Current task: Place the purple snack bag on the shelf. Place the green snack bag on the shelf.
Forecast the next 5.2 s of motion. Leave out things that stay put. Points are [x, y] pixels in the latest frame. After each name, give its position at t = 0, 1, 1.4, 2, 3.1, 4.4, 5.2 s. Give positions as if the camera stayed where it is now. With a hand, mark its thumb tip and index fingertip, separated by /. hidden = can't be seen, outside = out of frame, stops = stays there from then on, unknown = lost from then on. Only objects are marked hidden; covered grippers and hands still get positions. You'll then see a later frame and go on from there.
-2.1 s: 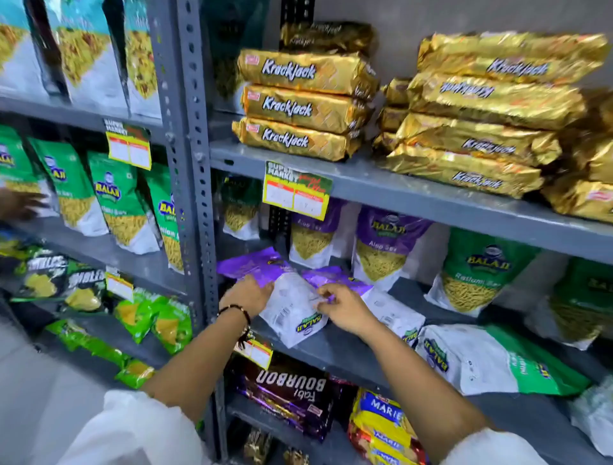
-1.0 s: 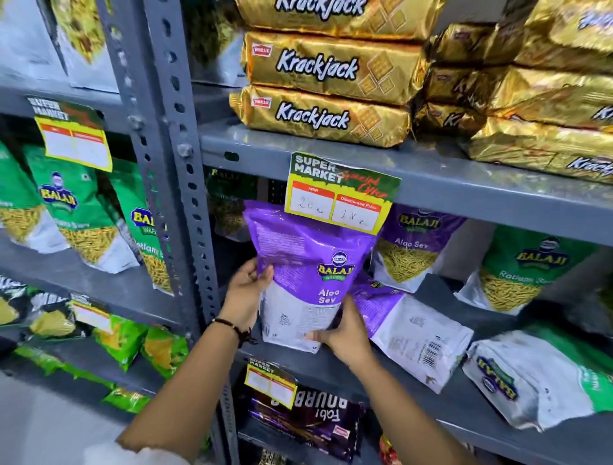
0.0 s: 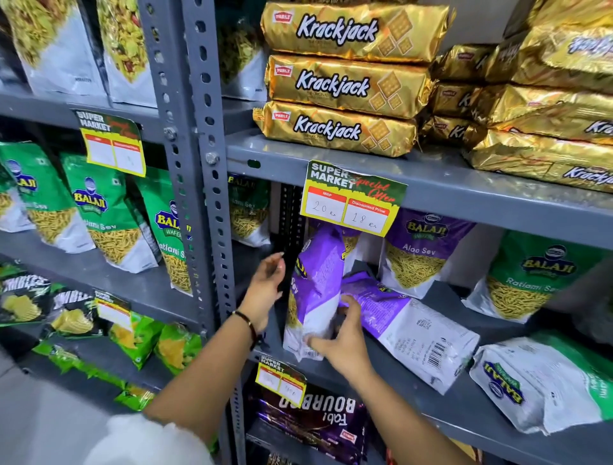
purple Aloo Sev snack bag: [316, 290] [315, 278] [310, 283] stops
purple Aloo Sev snack bag: [410, 328] [410, 328] [410, 328] [397, 325] [429, 303] [413, 307] [370, 290]
left hand: [288, 261]/[290, 252] [292, 263]/[278, 248] [378, 304]/[377, 301] [384, 313]/[373, 324] [410, 305]/[410, 287] [441, 295]/[414, 279] [549, 343]/[531, 328]
right hand: [303, 344]/[334, 301] [335, 332]/[330, 313] [412, 306]/[398, 299] [437, 334]/[440, 309] [440, 365]/[463, 344] [476, 350]/[479, 320] [570, 398]/[569, 402]

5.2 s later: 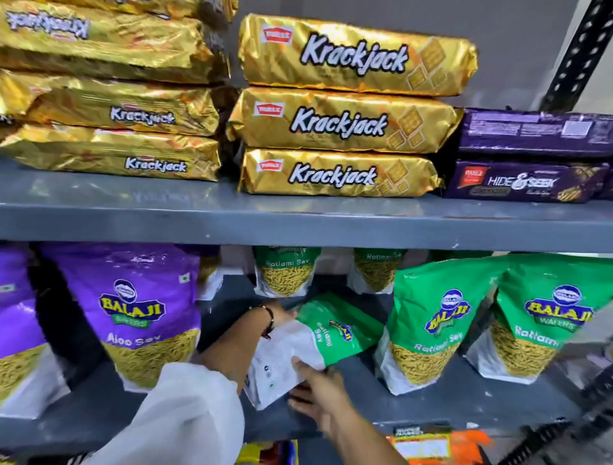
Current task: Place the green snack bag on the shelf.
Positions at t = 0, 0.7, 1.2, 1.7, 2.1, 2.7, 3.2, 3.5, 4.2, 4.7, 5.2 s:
green Ratlami Sev snack bag: [308, 345] [299, 315] [297, 317] [302, 321] [293, 311] [285, 313] stops
left hand: [297, 312]/[292, 301] [273, 330]/[268, 313] [280, 321]/[272, 295] [298, 353]/[295, 337] [277, 312]/[264, 295] [318, 341]/[306, 334] [488, 392]/[503, 367] [509, 375]/[483, 328] [516, 384]/[498, 332] [528, 382]/[511, 331] [511, 379]/[496, 328]
right hand: [291, 363]/[298, 364] [317, 359]/[328, 312] [305, 384]/[317, 374] [297, 376]/[313, 331] [323, 342]/[322, 332] [368, 368]/[365, 360] [525, 375]/[532, 371] [577, 384]/[571, 353] [583, 374]/[566, 333] [580, 377]/[566, 333] [576, 378]/[564, 339]

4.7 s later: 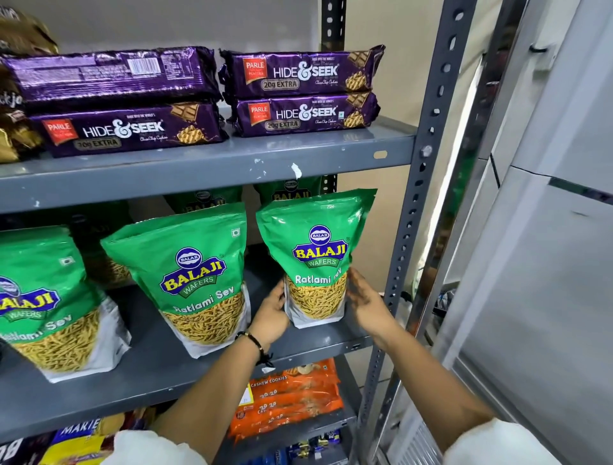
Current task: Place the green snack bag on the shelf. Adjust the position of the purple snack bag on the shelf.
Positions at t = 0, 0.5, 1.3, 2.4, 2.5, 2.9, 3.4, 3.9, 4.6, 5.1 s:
green Ratlami Sev snack bag: [190, 278] [190, 278] [195, 281] [201, 283] [202, 284] [211, 282] stops
green Ratlami Sev snack bag: [318, 259] [318, 258] [339, 267] stops
left hand: [294, 320]/[292, 276] [286, 320]/[284, 277] [174, 350]/[168, 302] [168, 360]/[172, 305] [169, 359]/[171, 303] [71, 370]/[81, 349] outside/[6, 323] outside/[5, 336] outside/[11, 337] outside
right hand: [353, 306]/[350, 268] [348, 307]/[346, 275] [268, 323]/[256, 285] [263, 336]/[253, 295] [260, 335]/[252, 294] [179, 356]/[151, 348] [125, 356]/[127, 312] [127, 367]/[117, 322] [123, 367]/[113, 321] [82, 377]/[56, 363]

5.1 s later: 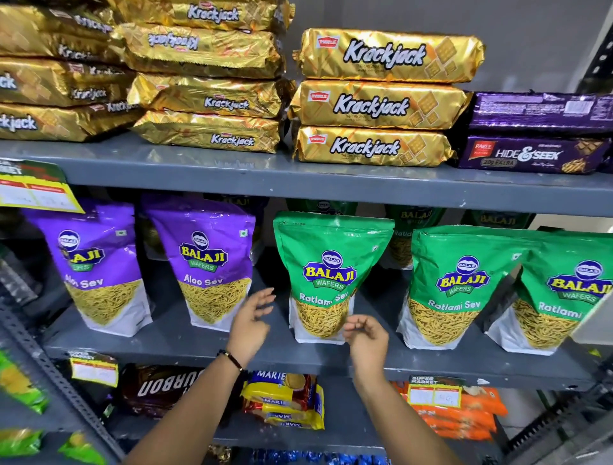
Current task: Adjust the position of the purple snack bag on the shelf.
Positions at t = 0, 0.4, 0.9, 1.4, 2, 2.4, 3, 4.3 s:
purple Aloo Sev snack bag: [98, 270] [98, 270] [98, 270] [98, 270] [98, 270] [98, 270] [110, 268] [100, 263]
left hand: [256, 329]/[269, 296] [176, 316]/[175, 291] [177, 326]/[188, 279] [170, 343]/[180, 293] [169, 337]/[180, 288] [100, 310]/[110, 289] [62, 321]/[75, 279] [64, 313]/[66, 275]
right hand: [348, 340]/[342, 323] [266, 333]/[263, 310] [241, 327]/[242, 291] [238, 331]/[239, 296] [240, 336]/[243, 296] [202, 336]/[184, 321] [143, 330]/[159, 299] [136, 328]/[146, 288]

